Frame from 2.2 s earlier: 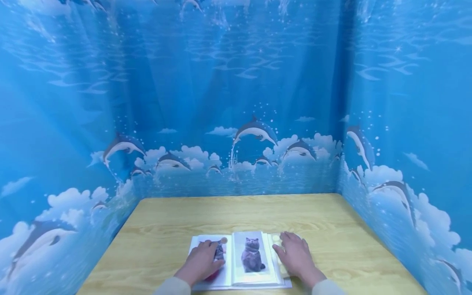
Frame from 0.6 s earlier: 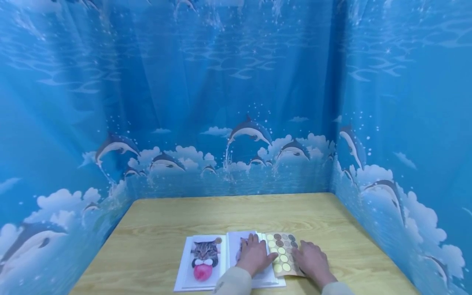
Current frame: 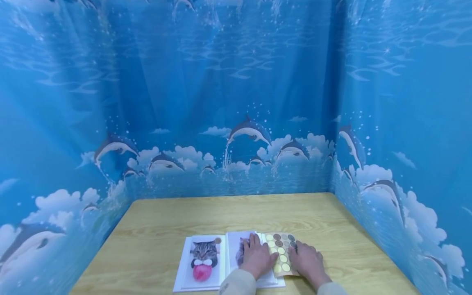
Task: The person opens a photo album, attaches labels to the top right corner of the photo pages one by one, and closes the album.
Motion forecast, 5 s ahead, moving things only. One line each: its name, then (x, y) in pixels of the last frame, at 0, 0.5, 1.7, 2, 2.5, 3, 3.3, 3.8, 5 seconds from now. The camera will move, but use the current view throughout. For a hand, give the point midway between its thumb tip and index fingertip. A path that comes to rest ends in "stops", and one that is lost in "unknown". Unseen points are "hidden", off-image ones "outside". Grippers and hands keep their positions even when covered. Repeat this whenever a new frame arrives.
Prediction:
sheet of round gold labels: (285, 253) (284, 253) (287, 243) (286, 243) (282, 243) (281, 244) (282, 245) (280, 249) (279, 258)
left hand: (271, 250) (276, 250) (281, 236) (279, 234) (275, 231) (274, 232) (275, 236) (274, 238) (275, 240)
right hand: (294, 246) (293, 245) (294, 234) (293, 231) (290, 233) (288, 234) (290, 234) (279, 234) (277, 240)

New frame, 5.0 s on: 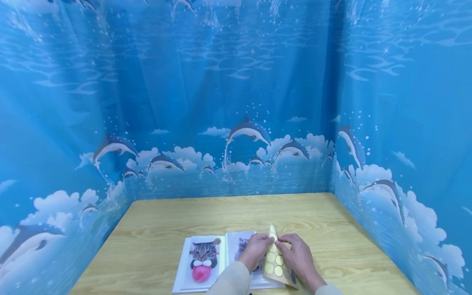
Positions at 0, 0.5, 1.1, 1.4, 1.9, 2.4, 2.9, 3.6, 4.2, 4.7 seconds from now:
sheet of round gold labels: (277, 259) (278, 261) (276, 260) (277, 260) (277, 260) (278, 258) (276, 261) (279, 260) (284, 257) (287, 257)
round gold label: hidden hidden hidden hidden hidden hidden hidden (283, 240) (289, 239) (303, 238)
right hand: (277, 240) (279, 241) (277, 242) (279, 241) (282, 242) (279, 241) (276, 244) (281, 241) (288, 239) (299, 236)

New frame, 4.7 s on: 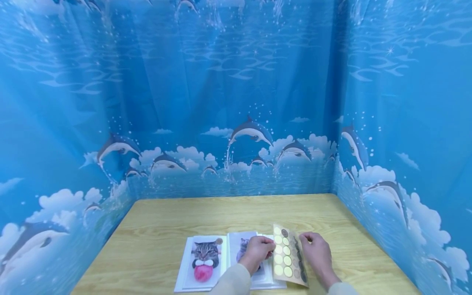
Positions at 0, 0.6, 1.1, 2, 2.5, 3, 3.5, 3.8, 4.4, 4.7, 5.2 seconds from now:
round gold label: (305, 238) (305, 239) (300, 240) (289, 240) (283, 239) (267, 238) (257, 235) (256, 232) (254, 236) stops
left hand: (275, 246) (281, 251) (276, 247) (244, 249) (241, 261) (243, 265) (243, 265) unknown
right hand: (301, 237) (301, 237) (296, 239) (289, 239) (283, 240) (270, 237) (258, 234) (256, 232) (254, 237) (253, 239) (251, 244)

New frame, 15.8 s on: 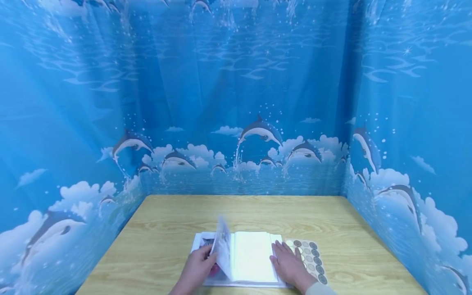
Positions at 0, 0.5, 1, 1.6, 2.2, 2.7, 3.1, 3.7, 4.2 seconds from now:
left hand: (218, 252) (202, 258) (194, 265) (191, 271) (197, 263) (215, 255) (228, 249) (255, 242) (281, 244)

